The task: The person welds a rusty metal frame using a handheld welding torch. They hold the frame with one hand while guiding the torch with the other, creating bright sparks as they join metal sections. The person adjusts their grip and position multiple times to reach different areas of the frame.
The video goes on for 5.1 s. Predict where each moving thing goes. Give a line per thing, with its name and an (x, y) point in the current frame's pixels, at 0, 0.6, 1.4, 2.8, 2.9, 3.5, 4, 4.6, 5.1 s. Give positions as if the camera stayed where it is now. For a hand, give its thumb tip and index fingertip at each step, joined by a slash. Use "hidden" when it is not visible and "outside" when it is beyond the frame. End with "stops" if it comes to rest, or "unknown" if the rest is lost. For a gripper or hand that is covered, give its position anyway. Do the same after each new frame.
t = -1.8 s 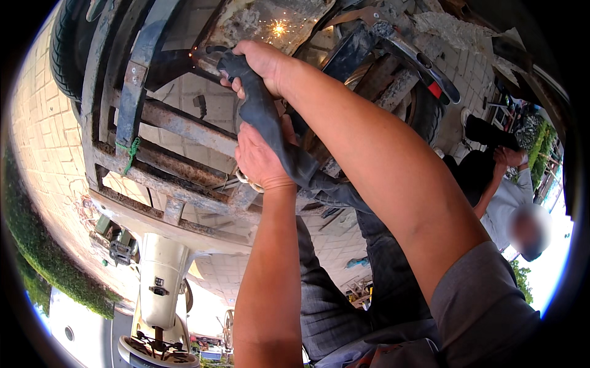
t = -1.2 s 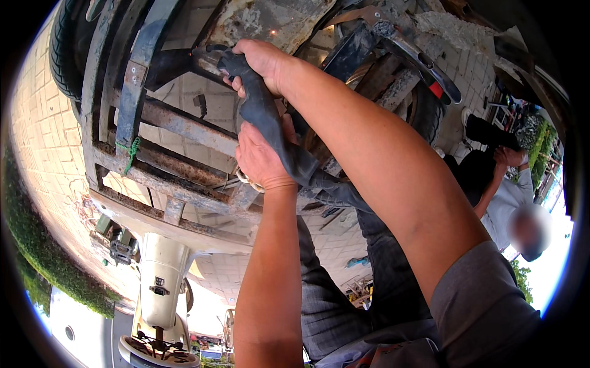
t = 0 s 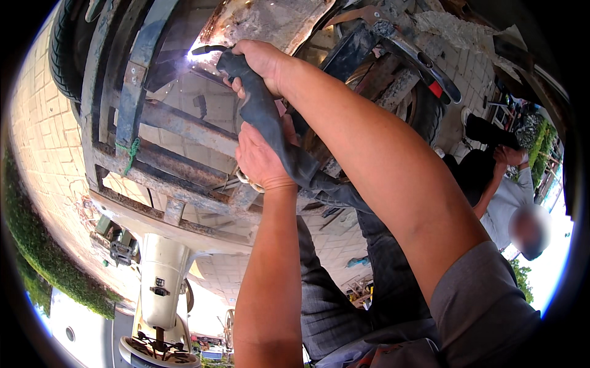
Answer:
black rubber-wrapped welding torch: (260, 109) (260, 109) (258, 109) (258, 109) (258, 109) (264, 116) (261, 117) (263, 117) (252, 119)
right hand: (233, 52)/(224, 66) (233, 52)/(224, 68) (232, 53)/(223, 67) (231, 52)/(223, 66) (230, 52)/(223, 64) (230, 59)/(225, 76) (227, 61)/(222, 78) (228, 61)/(222, 76) (226, 61)/(223, 72)

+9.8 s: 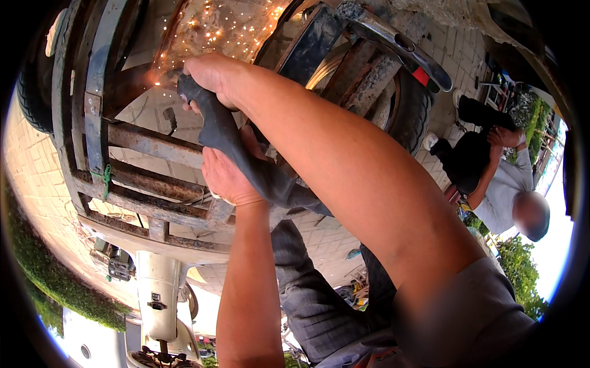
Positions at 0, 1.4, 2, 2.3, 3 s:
black rubber-wrapped welding torch: (219, 128) (223, 125) (223, 126) (225, 127) (239, 166)
left hand: (245, 130)/(223, 128) (248, 130)/(226, 130) (248, 131)/(228, 129) (254, 128)/(231, 124) (225, 131)/(215, 124)
right hand: (185, 70)/(181, 84) (183, 69)/(181, 85) (184, 70)/(180, 85) (192, 57)/(192, 69) (173, 119)/(197, 119)

